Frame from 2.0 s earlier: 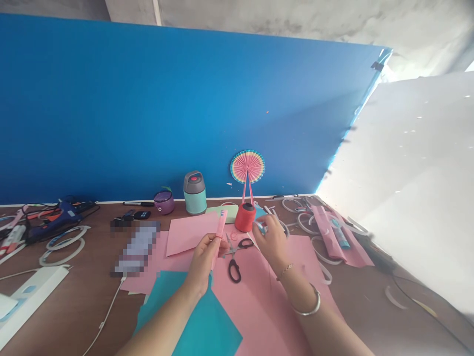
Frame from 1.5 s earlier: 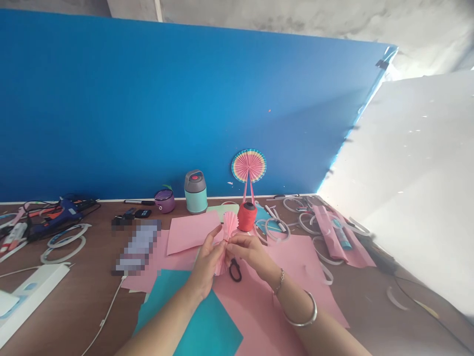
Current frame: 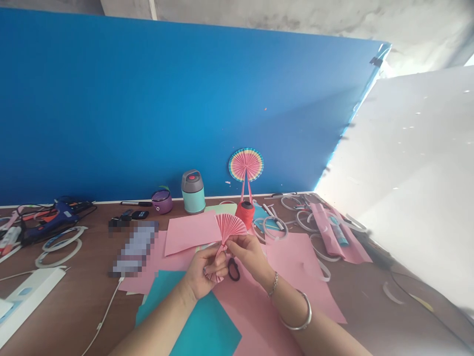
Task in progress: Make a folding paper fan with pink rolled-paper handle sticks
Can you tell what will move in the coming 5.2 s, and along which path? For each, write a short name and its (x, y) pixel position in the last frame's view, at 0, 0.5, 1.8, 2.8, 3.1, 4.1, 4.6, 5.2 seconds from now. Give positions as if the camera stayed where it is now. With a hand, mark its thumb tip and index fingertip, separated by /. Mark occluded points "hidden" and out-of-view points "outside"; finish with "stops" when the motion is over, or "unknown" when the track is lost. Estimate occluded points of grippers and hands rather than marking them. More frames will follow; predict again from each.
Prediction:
left hand: (223, 248)/(219, 256) (222, 246)/(216, 260) (219, 238)/(215, 261) (220, 244)/(214, 258) (220, 243)/(210, 261) (217, 239)/(222, 242) (228, 244)/(230, 247) (225, 241)/(221, 251)
right hand: (228, 244)/(225, 251) (228, 241)/(232, 252) (226, 249)/(223, 249) (228, 249)/(224, 250) (227, 249)/(223, 244) (234, 236)/(232, 245) (225, 241)/(225, 244) (234, 248)/(229, 240)

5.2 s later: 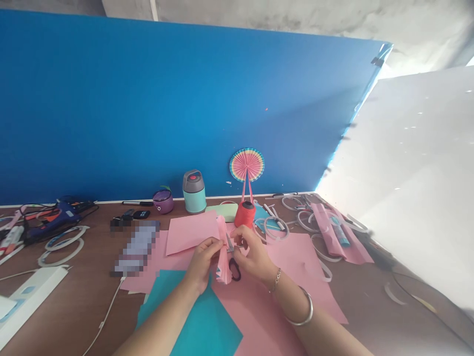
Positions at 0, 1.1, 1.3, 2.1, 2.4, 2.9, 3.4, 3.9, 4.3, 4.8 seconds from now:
pleated pink paper with blue trim: (224, 249) (222, 256) (223, 254) (221, 253) (220, 252) (220, 252) (216, 256) (214, 258) (215, 257) (212, 260)
left hand: (226, 240)/(222, 251) (219, 235)/(222, 238) (217, 234)/(218, 233) (212, 233)/(211, 236) (213, 234)/(213, 235) (213, 233)/(214, 231) (211, 230)/(212, 228) (206, 227)/(211, 233) (215, 239)/(213, 233) (211, 232)/(210, 229)
right hand: (235, 248)/(230, 240) (226, 252)/(218, 254) (226, 253)/(218, 255) (222, 258)/(222, 261) (222, 261)/(219, 256) (220, 261)/(222, 256) (220, 263)/(217, 260) (221, 268)/(214, 266) (223, 266)/(215, 263) (221, 275)/(210, 269)

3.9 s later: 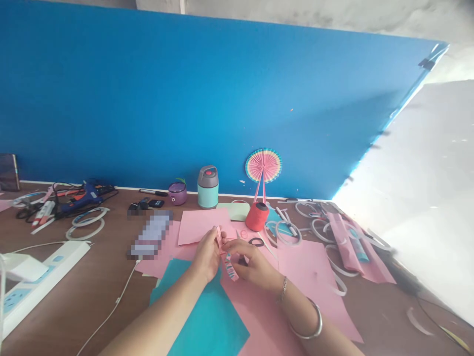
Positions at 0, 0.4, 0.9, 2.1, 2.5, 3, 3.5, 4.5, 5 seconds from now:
pleated pink paper with blue trim: (225, 254) (227, 253) (223, 255) (227, 248) (233, 246) (230, 246) (221, 243) (228, 241) (229, 241)
left hand: (219, 223)/(224, 229) (227, 236)/(225, 229) (224, 228)/(222, 225) (229, 231)/(230, 230) (237, 237)/(237, 236) (228, 227)/(229, 226) (215, 217)/(216, 213) (222, 222)/(224, 219) (220, 224)/(224, 220)
right hand: (232, 265)/(225, 262) (234, 263)/(227, 259) (231, 272)/(222, 264) (232, 264)/(230, 262) (235, 250)/(236, 249) (238, 258)/(235, 254) (240, 258)/(234, 255) (231, 242)/(229, 252) (231, 242)/(228, 248)

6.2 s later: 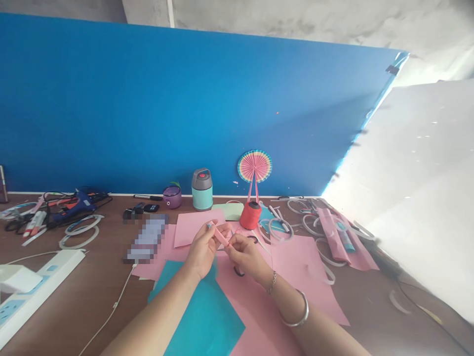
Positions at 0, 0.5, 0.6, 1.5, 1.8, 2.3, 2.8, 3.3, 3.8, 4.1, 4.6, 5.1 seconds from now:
pleated pink paper with blue trim: (224, 241) (227, 247) (227, 247) (222, 257) (223, 251) (225, 249) (226, 250) (226, 250) (219, 252) (218, 254) (220, 245) (221, 245)
left hand: (215, 224)/(217, 221) (216, 223)/(216, 221) (216, 223)/(216, 221) (218, 227)/(221, 226) (221, 229)/(220, 225) (220, 233)/(220, 228) (220, 232)/(222, 227) (219, 228)/(222, 225) stops
right hand: (224, 245)/(230, 251) (228, 242)/(227, 250) (227, 243)/(228, 253) (227, 253)/(220, 255) (227, 254)/(220, 252) (229, 254)/(223, 258) (232, 256)/(230, 265) (233, 256)/(228, 264) (228, 255)/(222, 258) (225, 260)/(217, 259) (225, 253)/(218, 252) (225, 252)/(217, 250)

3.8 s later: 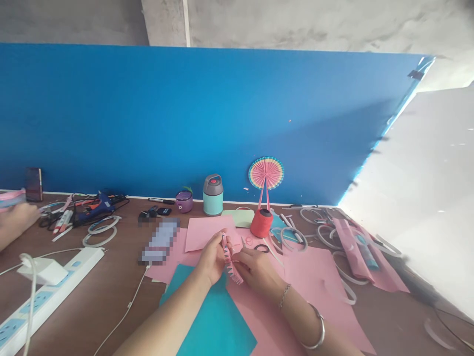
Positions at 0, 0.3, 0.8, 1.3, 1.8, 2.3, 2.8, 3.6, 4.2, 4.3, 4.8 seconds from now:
pleated pink paper with blue trim: (229, 259) (228, 261) (230, 252) (231, 252) (233, 251) (233, 250) (231, 251) (238, 247) (230, 254) stops
left hand: (225, 233)/(226, 230) (225, 232)/(226, 229) (229, 233)/(231, 231) (228, 233)/(231, 231) (230, 234)/(233, 231) (231, 233)/(234, 232) (230, 233)/(233, 231) (239, 241)/(242, 238) (228, 240)/(231, 232) (228, 240)/(231, 232) (226, 235)/(230, 233)
right hand: (238, 262)/(232, 265) (235, 268)/(227, 267) (236, 260)/(228, 259) (236, 260)/(227, 257) (237, 259)/(228, 256) (236, 258)/(230, 258) (234, 255)/(229, 257) (243, 259)/(239, 258) (238, 263)/(230, 266) (238, 263)/(230, 266) (242, 266)/(239, 273)

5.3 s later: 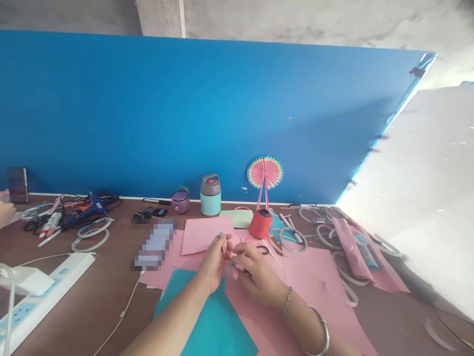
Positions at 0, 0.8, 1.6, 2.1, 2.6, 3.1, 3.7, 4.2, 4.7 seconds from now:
pleated pink paper with blue trim: (230, 257) (234, 256) (229, 258) (230, 258) (230, 264) (239, 268) (240, 254) stops
left hand: (226, 233)/(233, 238) (232, 235)/(234, 243) (228, 231)/(235, 238) (231, 234)/(235, 244) (229, 230)/(242, 234) unknown
right hand: (243, 269)/(235, 274) (243, 265)/(234, 263) (238, 267)/(231, 270) (239, 267)/(230, 268) (242, 253)/(239, 246) (246, 244)/(249, 250) (256, 238)/(250, 242) (244, 248)/(246, 250) (246, 249)/(245, 251)

